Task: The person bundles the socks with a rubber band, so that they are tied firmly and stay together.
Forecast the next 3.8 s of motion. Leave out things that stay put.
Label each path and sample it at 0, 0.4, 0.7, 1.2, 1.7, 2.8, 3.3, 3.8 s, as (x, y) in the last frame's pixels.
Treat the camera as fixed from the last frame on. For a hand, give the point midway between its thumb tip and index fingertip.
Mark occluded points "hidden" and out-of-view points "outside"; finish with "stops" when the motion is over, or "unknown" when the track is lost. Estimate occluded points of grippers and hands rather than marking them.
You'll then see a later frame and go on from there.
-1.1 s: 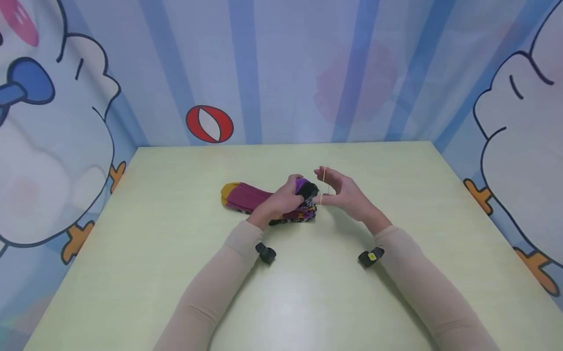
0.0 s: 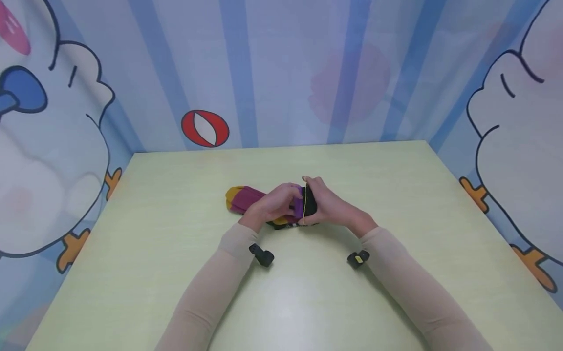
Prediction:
stack of maroon, purple and patterned socks: (276, 207) (278, 208) (278, 208) (280, 207) (281, 207) (287, 209) stops
yellow rubber band: (305, 202) (306, 202) (309, 202) (308, 201) hidden (322, 209) (328, 211) (329, 205)
left hand: (304, 195) (304, 197) (303, 198) (306, 200) (309, 200) (313, 201) (312, 210) (312, 208)
right hand: (299, 196) (299, 197) (299, 197) (304, 199) (305, 195) (320, 197) (326, 202) (330, 197)

